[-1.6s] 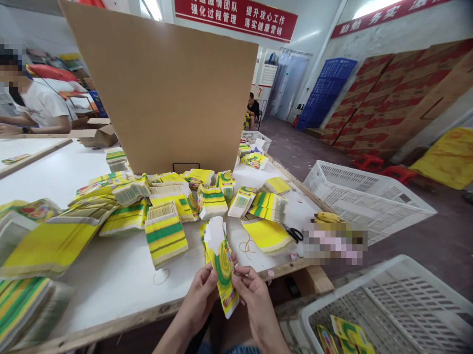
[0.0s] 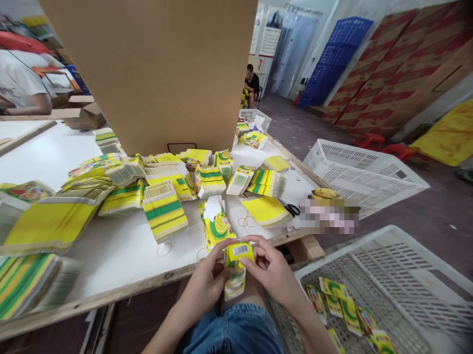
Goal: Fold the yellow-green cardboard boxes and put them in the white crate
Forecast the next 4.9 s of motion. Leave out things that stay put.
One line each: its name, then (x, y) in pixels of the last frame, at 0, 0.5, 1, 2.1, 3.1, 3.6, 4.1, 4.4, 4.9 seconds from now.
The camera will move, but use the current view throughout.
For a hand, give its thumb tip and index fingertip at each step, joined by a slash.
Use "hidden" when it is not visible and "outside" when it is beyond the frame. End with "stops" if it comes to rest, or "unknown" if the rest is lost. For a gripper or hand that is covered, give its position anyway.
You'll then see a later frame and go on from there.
yellow-green cardboard box: (236, 268) (248, 278) hidden hidden hidden hidden hidden hidden hidden
yellow-green cardboard box: (217, 223) (217, 223) (216, 224) (220, 246) (230, 273) (235, 280) hidden hidden hidden
yellow-green cardboard box: hidden hidden hidden hidden (217, 223) (217, 223) (217, 223) (219, 225) (223, 242)
left hand: (237, 270)/(237, 241) (250, 276)/(246, 244) (226, 259)/(230, 236) (219, 244)/(223, 238) (229, 268)/(227, 241) (235, 271)/(234, 243) (228, 252)/(227, 230) (232, 260)/(231, 235) (212, 238)/(217, 227)
right hand: (243, 257)/(241, 242) (251, 254)/(250, 244) (241, 239)/(241, 233) (229, 255)/(231, 261) (241, 253)/(235, 245) (240, 254)/(235, 245) (289, 255)/(292, 241) (233, 238)/(234, 239) (236, 254)/(237, 246)

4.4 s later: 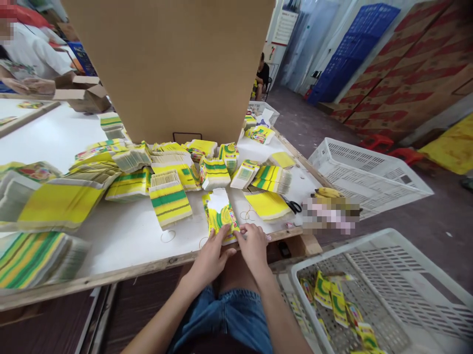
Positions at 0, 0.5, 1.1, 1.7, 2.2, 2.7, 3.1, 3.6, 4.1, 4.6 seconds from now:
yellow-green cardboard box: (223, 216) (228, 233) (233, 241) (233, 242) (241, 275) (241, 267) (247, 271) hidden hidden hidden
yellow-green cardboard box: hidden hidden (219, 213) (219, 213) (219, 213) (219, 213) (219, 213) (219, 213) (225, 222) (221, 241)
left hand: (233, 250)/(234, 227) (217, 228)/(221, 218) (229, 242)/(235, 229) (228, 244)/(219, 220) (238, 267)/(234, 231) (238, 263)/(242, 237) (249, 266)/(249, 238) (229, 247)/(231, 229) (213, 230)/(213, 218) (219, 234)/(226, 230)
right hand: (235, 230)/(236, 230) (239, 245)/(239, 237) (235, 250)/(235, 243) (241, 245)/(247, 227) (252, 243)/(250, 241) (243, 255)/(243, 241) (250, 247)/(246, 240) (268, 236)/(267, 233) (242, 230)/(242, 228) (233, 246)/(231, 242)

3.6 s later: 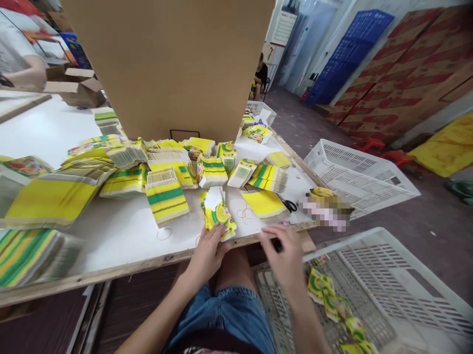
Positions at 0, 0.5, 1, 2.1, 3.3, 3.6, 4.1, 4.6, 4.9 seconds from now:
yellow-green cardboard box: (219, 214) (225, 219) (221, 235) (231, 258) hidden hidden hidden hidden hidden
yellow-green cardboard box: hidden hidden hidden (218, 211) (218, 211) (220, 216) (221, 231) stops
left hand: (226, 244)/(228, 226) (210, 227)/(211, 215) (217, 231)/(223, 227) (227, 253)/(226, 227) (223, 240)/(226, 225) (221, 244)/(226, 229) (214, 226)/(222, 223) (219, 227)/(221, 224) (220, 235)/(208, 213)
right hand: (265, 234)/(264, 231) (239, 228)/(239, 225) (230, 243)/(228, 239) (245, 232)/(239, 223) (291, 236)/(299, 228) (232, 225)/(233, 223) (231, 237)/(231, 233) (226, 241)/(226, 241) (227, 242)/(229, 240)

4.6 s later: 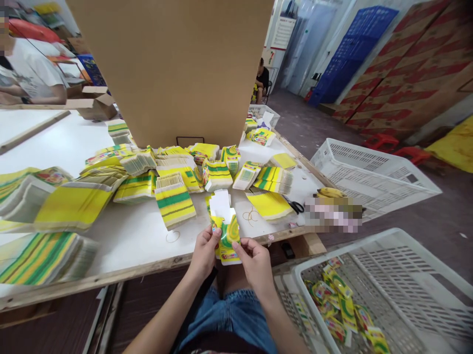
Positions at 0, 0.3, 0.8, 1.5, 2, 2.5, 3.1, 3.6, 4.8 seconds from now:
yellow-green cardboard box: (227, 232) (226, 233) (234, 258) (234, 256) (248, 258) hidden hidden hidden hidden
yellow-green cardboard box: hidden hidden (220, 212) (220, 212) (220, 212) (223, 218) (224, 232) (228, 234) (238, 256)
left hand: (225, 228)/(227, 226) (227, 236)/(214, 216) (232, 255)/(227, 228) (237, 252)/(236, 229) (247, 253)/(244, 229) (232, 247)/(233, 226) (217, 227)/(227, 224) (224, 229)/(227, 224) (238, 253)/(237, 231)
right hand: (232, 243)/(232, 243) (234, 244)/(235, 242) (241, 235)/(238, 242) (241, 244)/(237, 231) (257, 240)/(255, 235) (238, 227)/(239, 223) (236, 236)/(237, 234) (233, 242)/(234, 242) (253, 240)/(242, 235)

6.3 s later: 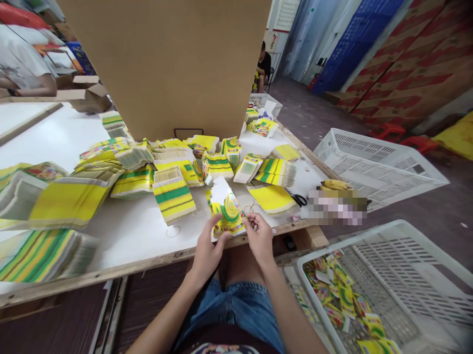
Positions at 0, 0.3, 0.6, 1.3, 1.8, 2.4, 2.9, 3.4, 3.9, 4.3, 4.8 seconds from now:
yellow-green cardboard box: (228, 209) (228, 229) (229, 229) (234, 242) (239, 253) (241, 253) (352, 267) hidden hidden hidden hidden
yellow-green cardboard box: hidden hidden hidden (223, 203) (223, 203) (223, 203) (223, 203) (228, 208) (222, 223) (224, 225) (226, 236)
left hand: (228, 232)/(224, 214) (222, 228)/(230, 219) (227, 231)/(232, 223) (230, 242)/(229, 223) (236, 248)/(235, 225) (239, 250)/(237, 224) (231, 237)/(235, 221) (220, 225)/(218, 213) (218, 225)/(227, 224) (224, 223)/(226, 221) (227, 235)/(223, 217)
right hand: (244, 217)/(244, 217) (238, 234)/(239, 229) (236, 236)/(236, 234) (243, 234)/(240, 220) (256, 223)/(251, 218) (241, 234)/(239, 226) (272, 231)/(273, 227) (244, 217)/(243, 219) (235, 235)/(234, 233) (233, 234)/(231, 242) (239, 228)/(237, 215)

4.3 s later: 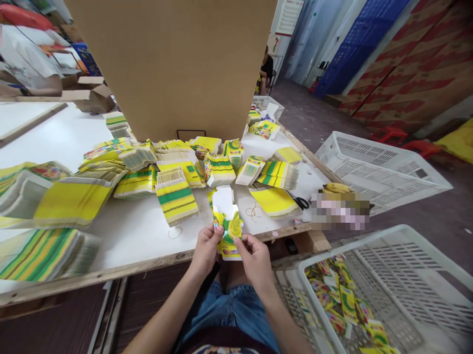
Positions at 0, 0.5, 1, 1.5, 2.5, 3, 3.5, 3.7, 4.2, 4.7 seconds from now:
yellow-green cardboard box: (229, 228) (232, 239) (236, 252) (238, 251) hidden hidden hidden hidden hidden hidden
yellow-green cardboard box: hidden hidden (225, 206) (225, 206) (226, 212) (228, 212) (229, 212) (227, 226) (229, 229) (232, 240)
left hand: (227, 225)/(228, 224) (229, 238)/(226, 219) (232, 247)/(230, 223) (236, 247)/(236, 226) (227, 241)/(232, 225) (229, 241)/(234, 226) (220, 227)/(220, 219) (219, 226)/(227, 223) (225, 226)/(228, 225) (229, 241)/(226, 219)
right hand: (235, 237)/(233, 245) (242, 231)/(240, 218) (246, 230)/(240, 219) (241, 240)/(240, 229) (237, 219)/(238, 218) (241, 224)/(241, 221) (242, 218)/(242, 218) (237, 227)/(238, 226) (232, 235)/(233, 238) (240, 234)/(238, 219)

